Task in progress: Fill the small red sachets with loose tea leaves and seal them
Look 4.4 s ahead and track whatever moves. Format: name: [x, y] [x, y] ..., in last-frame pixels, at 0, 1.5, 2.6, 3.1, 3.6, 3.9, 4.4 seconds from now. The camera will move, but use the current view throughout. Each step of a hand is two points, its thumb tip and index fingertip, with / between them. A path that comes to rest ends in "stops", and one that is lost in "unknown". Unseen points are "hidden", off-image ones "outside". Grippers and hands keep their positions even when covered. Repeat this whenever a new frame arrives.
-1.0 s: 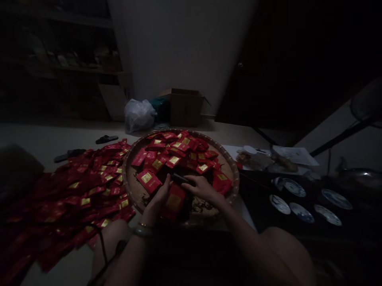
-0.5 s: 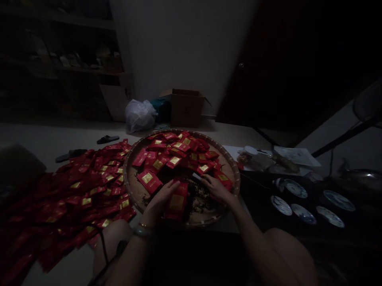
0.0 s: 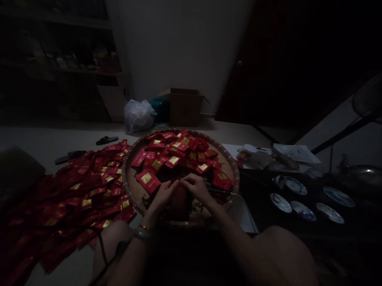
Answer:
red sachet with gold label: [179, 199] [155, 171] stops
right hand: [181, 181]/[180, 181] [161, 183]/[157, 183] [184, 176]/[181, 167] [184, 176]/[183, 173] [182, 188]/[182, 189] [181, 192]/[182, 191] [178, 199]/[188, 205]

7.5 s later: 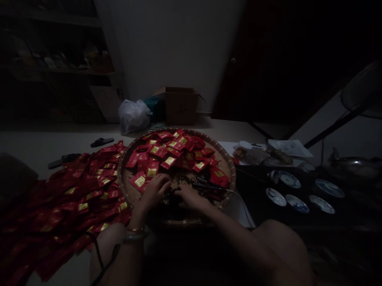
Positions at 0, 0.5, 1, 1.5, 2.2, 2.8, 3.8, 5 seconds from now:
red sachet with gold label: [164, 193] [170, 195] [176, 197] [177, 197] [178, 197] [175, 196] [179, 199] [178, 200]
left hand: [170, 181]/[171, 182] [168, 187]/[165, 188] [177, 188]/[178, 189] [177, 191]/[178, 194] [177, 189]/[176, 193] [165, 187]/[167, 193] [169, 189]/[172, 189] [172, 189]/[174, 193]
right hand: [179, 204]/[172, 198] [189, 184]/[190, 180] [189, 168]/[188, 165] [177, 177]/[177, 174] [183, 184]/[175, 183] [176, 186]/[171, 186] [175, 193]/[170, 189] [190, 222]/[184, 195]

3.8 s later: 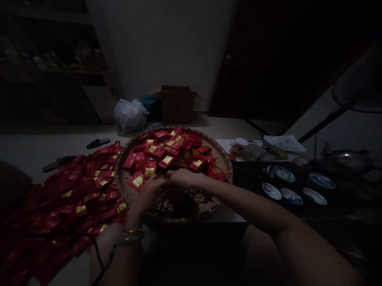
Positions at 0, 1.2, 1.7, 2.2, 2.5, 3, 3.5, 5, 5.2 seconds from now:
red sachet with gold label: [177, 198] [176, 198] [175, 192] [174, 193] [172, 178] [170, 176] [168, 178] [172, 191] [170, 191]
right hand: [173, 192]/[168, 188] [188, 219]/[182, 193] [177, 177]/[175, 172] [173, 185]/[172, 186] [174, 175]/[176, 178] [173, 177]/[171, 171] [172, 179]/[169, 177] [172, 179]/[175, 171] [172, 178]/[175, 171]

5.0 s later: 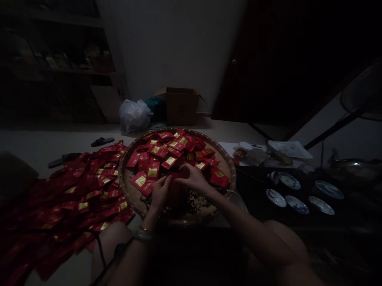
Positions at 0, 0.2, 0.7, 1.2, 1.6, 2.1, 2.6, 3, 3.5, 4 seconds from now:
black handheld heat sealer: [217, 190] [217, 190] [217, 190] [217, 190] [210, 183] [205, 178] [191, 179] [192, 172] [189, 177] [187, 177]
left hand: [173, 175]/[173, 183] [173, 175]/[174, 180] [177, 182]/[177, 179] [184, 197]/[183, 192] [186, 196]/[184, 191] [185, 191]/[182, 186] [188, 196]/[186, 192] [187, 197]/[185, 193] [188, 199]/[185, 195] [187, 191]/[185, 185]
right hand: [175, 180]/[179, 172] [175, 179]/[179, 173] [175, 180]/[177, 179] [173, 186]/[172, 182] [184, 171]/[183, 174] [199, 184]/[198, 173] [184, 185]/[181, 176] [188, 179]/[186, 169] [182, 182]/[179, 175] [183, 183]/[179, 177]

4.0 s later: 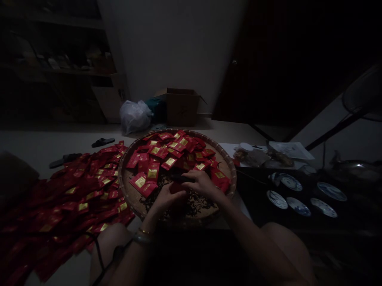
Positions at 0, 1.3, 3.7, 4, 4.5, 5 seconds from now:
black handheld heat sealer: [187, 179] [213, 188] stops
red sachet with gold label: [178, 191] [176, 199] hidden hidden hidden hidden
red sachet with gold label: hidden hidden [214, 173] [189, 181] [189, 179] [181, 183]
left hand: [186, 192]/[185, 186] [175, 183]/[175, 183] [179, 184]/[179, 181] [184, 182]/[181, 173] [185, 183]/[180, 175] [176, 181]/[168, 172]
right hand: [182, 184]/[179, 178] [176, 182]/[175, 183] [217, 177]/[215, 177] [203, 186]/[199, 186] [199, 178]/[197, 165] [195, 186]/[194, 175]

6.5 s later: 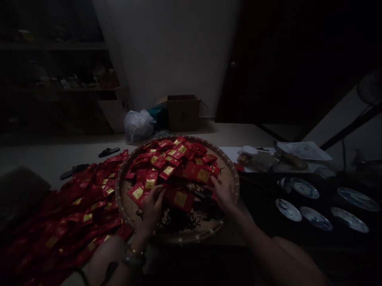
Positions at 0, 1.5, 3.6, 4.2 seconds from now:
red sachet with gold label: [178, 199] [181, 205] [171, 199] [171, 202]
flat red sachet with gold label: [199, 174] [216, 183] stops
left hand: [165, 191]/[165, 189] [189, 214]/[186, 195] [172, 201]/[172, 193] [173, 202]/[171, 197]
right hand: [208, 176]/[207, 173] [181, 201]/[180, 210] [181, 182]/[178, 176] [198, 178]/[198, 177]

